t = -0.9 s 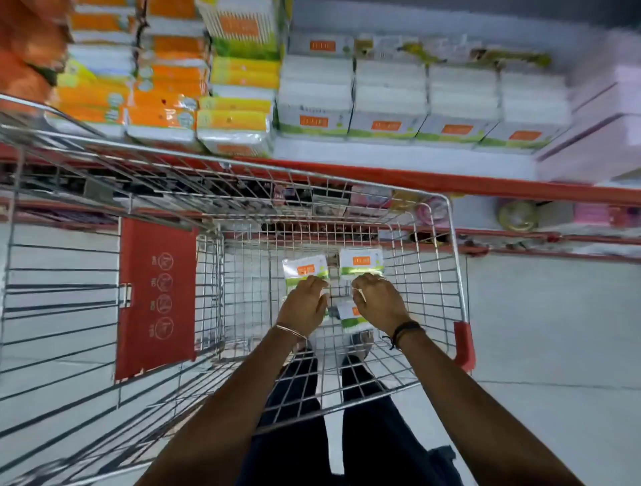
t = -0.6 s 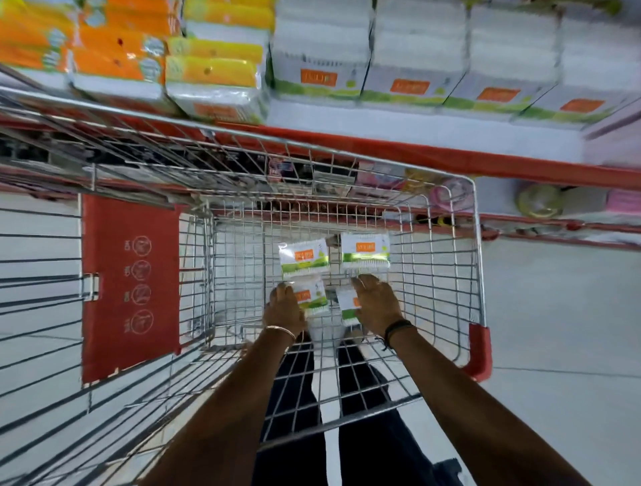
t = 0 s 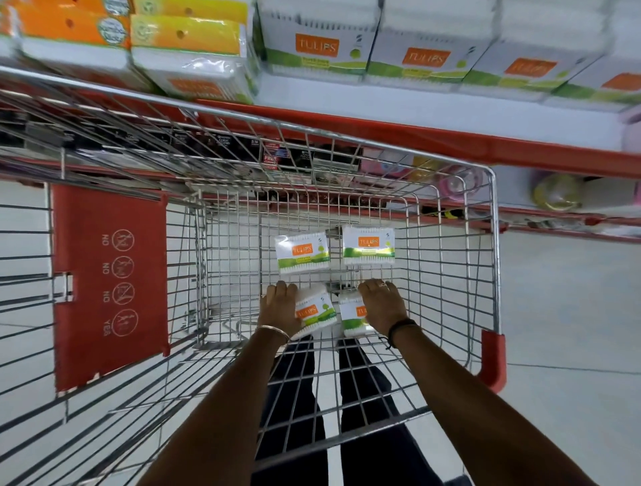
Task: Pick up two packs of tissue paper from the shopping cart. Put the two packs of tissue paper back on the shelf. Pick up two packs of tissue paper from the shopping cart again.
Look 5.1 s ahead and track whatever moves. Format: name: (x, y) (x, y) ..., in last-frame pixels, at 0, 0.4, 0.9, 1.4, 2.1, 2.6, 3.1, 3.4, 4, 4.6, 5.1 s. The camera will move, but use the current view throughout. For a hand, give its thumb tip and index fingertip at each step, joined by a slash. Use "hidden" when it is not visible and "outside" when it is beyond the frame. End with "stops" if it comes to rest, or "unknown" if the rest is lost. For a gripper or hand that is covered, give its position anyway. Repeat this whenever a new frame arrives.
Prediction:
white Tulips tissue pack: (312, 311) (317, 313) (314, 267) (343, 116) (324, 59) (310, 59) stops
white Tulips tissue pack: (358, 313) (361, 312) (399, 273) (470, 131) (418, 67) (425, 71) stops
white Tulips tissue pack: (302, 252) (302, 252) (302, 252) (302, 252) (302, 252) (302, 252) (310, 248) (310, 249) (315, 268) (405, 199) (633, 74)
white Tulips tissue pack: (369, 245) (369, 245) (369, 245) (369, 245) (369, 245) (369, 245) (363, 242) (361, 244) (375, 264) (520, 216) outside
left hand: (301, 321)/(292, 295) (307, 323)/(314, 283) (286, 288)/(307, 249) (292, 152)/(331, 70) (277, 103)/(318, 39) (301, 193)/(314, 176) (311, 269)/(301, 226) (308, 270)/(298, 229) (304, 282)/(312, 249) (377, 218)/(403, 156) (573, 105)/outside
right hand: (371, 310)/(360, 284) (372, 320)/(362, 285) (404, 292)/(402, 252) (485, 164)/(486, 88) (434, 93)/(425, 29) (389, 207)/(384, 189) (360, 255)/(369, 216) (367, 263)/(368, 220) (393, 274)/(376, 242) (531, 237)/(530, 170) outside

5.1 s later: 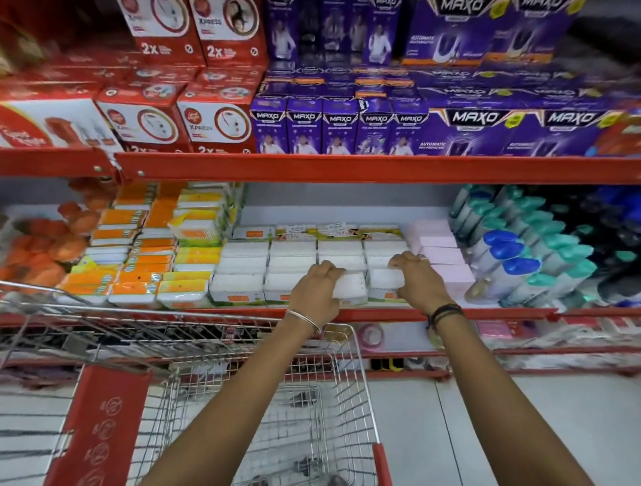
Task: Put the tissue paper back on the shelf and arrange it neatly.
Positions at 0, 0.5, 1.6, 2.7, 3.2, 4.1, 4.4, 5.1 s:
left hand: (331, 298)/(343, 267) (336, 293)/(349, 267) (347, 278)/(337, 292) (248, 287)/(240, 311) (246, 283)/(237, 297) (257, 258)/(251, 240) (260, 261)/(256, 240) (305, 269)/(302, 246)
right hand: (397, 295)/(390, 266) (395, 297)/(385, 272) (387, 281)/(390, 293) (314, 293)/(316, 301) (285, 279)/(293, 291) (276, 262)/(290, 241) (278, 262)/(289, 242) (344, 266)/(355, 247)

